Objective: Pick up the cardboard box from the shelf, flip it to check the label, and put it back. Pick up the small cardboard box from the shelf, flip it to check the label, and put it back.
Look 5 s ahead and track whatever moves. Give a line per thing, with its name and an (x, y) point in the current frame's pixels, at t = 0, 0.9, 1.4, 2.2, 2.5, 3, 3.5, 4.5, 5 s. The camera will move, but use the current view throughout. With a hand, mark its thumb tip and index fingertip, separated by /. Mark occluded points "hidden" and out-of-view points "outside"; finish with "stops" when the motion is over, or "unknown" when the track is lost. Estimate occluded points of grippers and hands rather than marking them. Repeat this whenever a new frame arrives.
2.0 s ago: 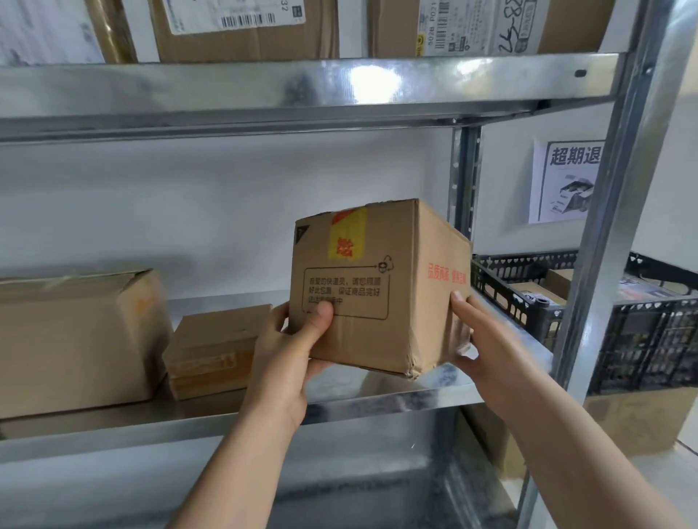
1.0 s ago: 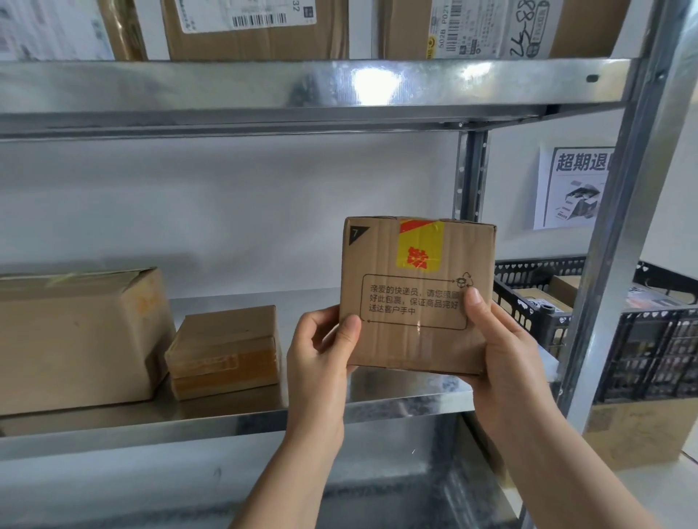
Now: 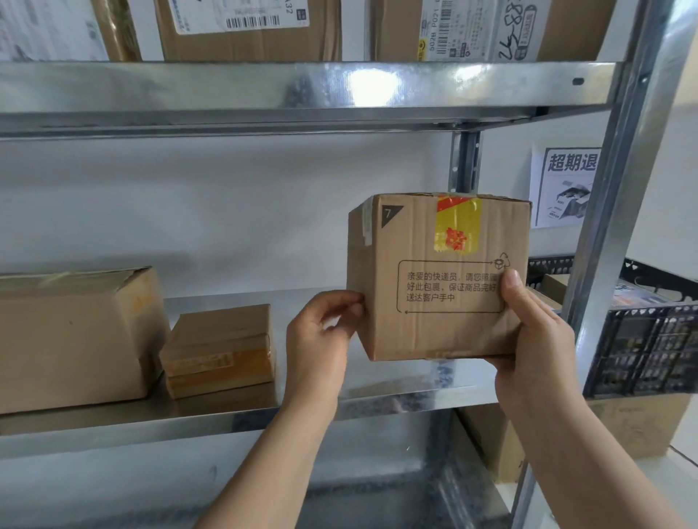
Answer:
cardboard box with red print and red-yellow tape: (438, 277) (381, 275) (373, 291) (401, 312) (408, 289) (418, 292) (430, 308) (402, 315) (402, 315)
small cardboard box with orange tape: (218, 349) (218, 349) (218, 349) (218, 349) (218, 349) (218, 349) (218, 349) (218, 349) (230, 336)
left hand: (358, 301)/(364, 293) (301, 282)/(298, 289) (307, 283)/(299, 282) (295, 254)/(319, 279) (296, 252)/(330, 274) (342, 273)/(342, 291) (358, 307)/(358, 307) (154, 347)/(149, 326) (181, 323)/(188, 332)
right hand: (503, 274)/(489, 271) (480, 285)/(453, 284) (463, 275)/(441, 283) (496, 268)/(467, 281) (498, 297)/(489, 297) (496, 331)/(474, 292) (489, 345)/(471, 305) (265, 328)/(284, 304) (266, 315)/(269, 319)

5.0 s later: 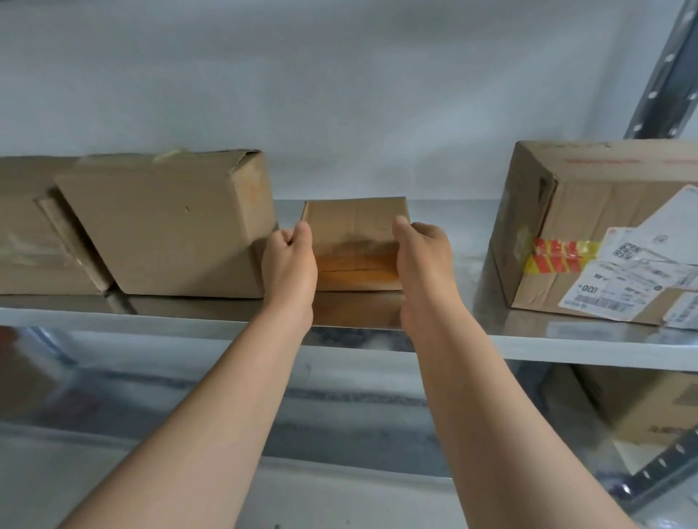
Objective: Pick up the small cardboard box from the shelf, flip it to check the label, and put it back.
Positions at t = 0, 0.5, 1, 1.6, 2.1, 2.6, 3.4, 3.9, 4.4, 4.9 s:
small cardboard box with orange tape: (356, 243) (366, 219) (360, 230) (360, 235) (345, 237) (320, 220) (360, 228) (359, 216) (360, 217) (362, 251)
left hand: (298, 222)/(306, 234) (295, 212)/(306, 217) (297, 218)/(317, 223) (288, 221)/(301, 219) (280, 228)/(294, 227) (326, 215)/(281, 194) (305, 232)/(318, 223) (284, 212)/(280, 202) (285, 200)/(294, 200) (322, 247)/(304, 207)
right hand: (401, 222)/(400, 228) (409, 225)/(420, 210) (407, 232)/(420, 217) (417, 231)/(434, 215) (388, 228)/(392, 219) (344, 212)/(337, 192) (422, 219)/(397, 229) (441, 218)/(403, 226) (435, 236)/(401, 244) (435, 217)/(418, 234)

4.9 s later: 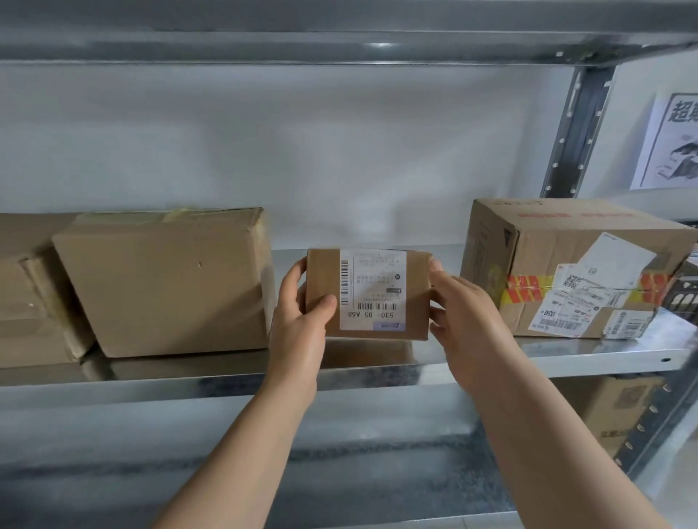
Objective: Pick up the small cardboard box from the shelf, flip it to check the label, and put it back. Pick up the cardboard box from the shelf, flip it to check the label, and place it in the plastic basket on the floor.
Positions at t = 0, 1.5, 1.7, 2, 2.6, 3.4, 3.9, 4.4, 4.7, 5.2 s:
cardboard box with handwritten 7786 label: (166, 282) (166, 282) (179, 274) (178, 272) (162, 249) (167, 262) (156, 249) (145, 231) (80, 226) (88, 230)
left hand: (331, 292)/(313, 257) (90, 220)/(52, 197) (125, 215)/(126, 214) (122, 225)/(125, 213) (43, 189)/(22, 151) (31, 239)/(27, 188) outside/(77, 234) outside/(83, 225) outside/(57, 230) (26, 214)/(46, 218)
right hand: (430, 261)/(412, 276) (215, 213)/(252, 197) (223, 228)/(246, 204) (240, 267)/(260, 210) (244, 281)/(228, 253) (240, 272)/(266, 256) (240, 272)/(248, 257) (199, 263)/(242, 239) (27, 254)/(142, 213) outside/(148, 222)

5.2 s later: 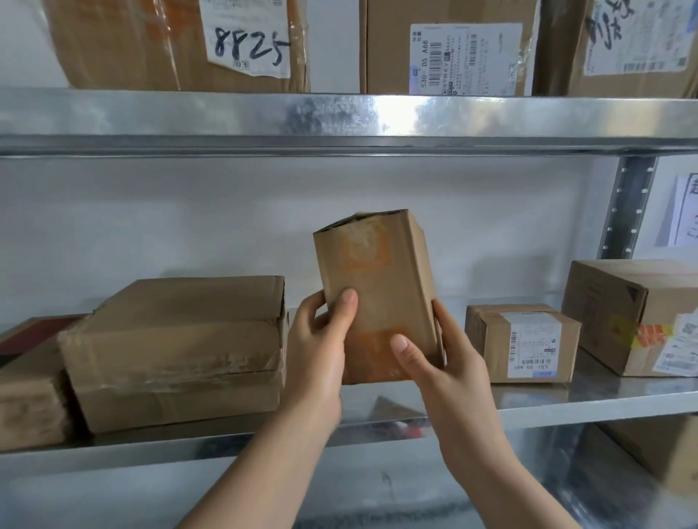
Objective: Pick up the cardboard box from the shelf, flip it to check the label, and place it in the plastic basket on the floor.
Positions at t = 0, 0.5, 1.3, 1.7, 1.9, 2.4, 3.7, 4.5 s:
cardboard box with handwritten 7786 label: (377, 297) (416, 279) (411, 278) (403, 291) (391, 279) (377, 278) hidden hidden
left hand: (349, 286)/(341, 288) (336, 304)/(338, 291) (334, 263)/(313, 278) (319, 255)/(333, 266) (324, 243)/(326, 256) (341, 242)/(321, 270) unknown
right hand: (388, 328)/(422, 290) (470, 317)/(453, 319) (491, 330)/(464, 310) (473, 334)/(445, 319) (497, 304)/(439, 311) (418, 257)/(410, 279) unknown

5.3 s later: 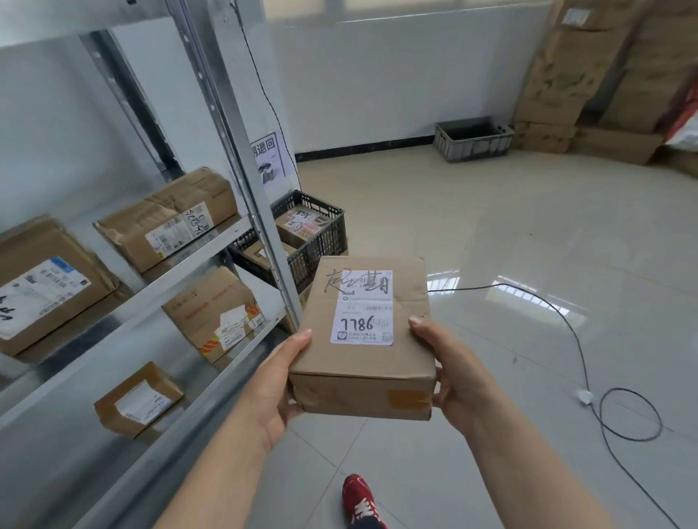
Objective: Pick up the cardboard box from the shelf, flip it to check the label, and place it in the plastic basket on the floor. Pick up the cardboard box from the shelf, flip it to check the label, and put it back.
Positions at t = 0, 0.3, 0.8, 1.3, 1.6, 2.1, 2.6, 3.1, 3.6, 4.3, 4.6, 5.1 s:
cardboard box with handwritten 7786 label: (364, 333) (369, 269) (375, 216) (370, 181) (346, 178) (306, 183) (283, 210) (272, 234) (271, 238) (276, 235) stops
left hand: (312, 329)/(316, 336) (328, 266)/(329, 277) (341, 215)/(345, 224) (345, 183)/(348, 194) (324, 180)/(325, 191) (289, 187)/(292, 190) (271, 218)/(273, 226) (260, 242)/(259, 253) (261, 248)/(255, 254) (270, 226)/(272, 222) (284, 223)/(290, 218) (259, 257)/(273, 254)
right hand: (408, 323)/(399, 328) (406, 258)/(400, 263) (403, 202)/(399, 209) (389, 162)/(388, 174) (362, 162)/(361, 171) (320, 173)/(320, 178) (295, 200)/(294, 201) (286, 226)/(284, 228) (292, 232)/(283, 231) (290, 207)/(293, 216) (304, 215)/(304, 217) (287, 251)/(284, 258)

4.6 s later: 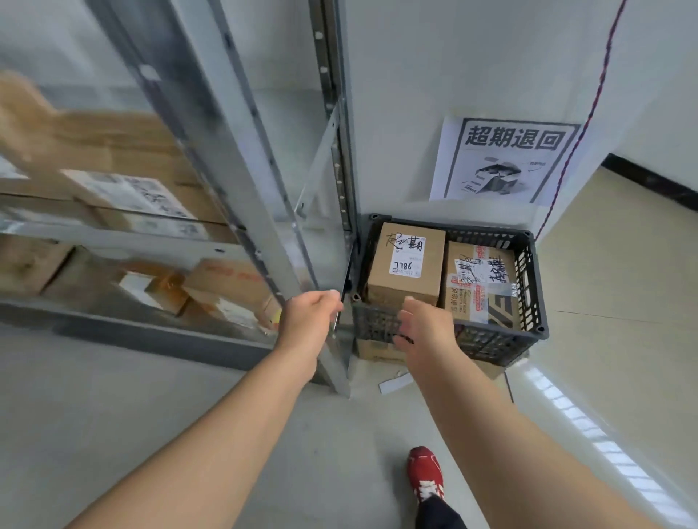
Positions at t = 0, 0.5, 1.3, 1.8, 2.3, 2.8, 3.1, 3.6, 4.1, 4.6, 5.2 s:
wide creased cardboard box with clear tape: (31, 265) (31, 265) (31, 265) (31, 265) (31, 265) (31, 265) (31, 265) (31, 265) (31, 265) (22, 246) (3, 246)
left hand: (335, 294)/(344, 301) (83, 349)/(83, 377) outside outside outside outside outside outside outside outside outside
right hand: (401, 307)/(400, 310) (188, 371)/(190, 367) outside outside outside outside outside outside outside outside/(11, 257) outside

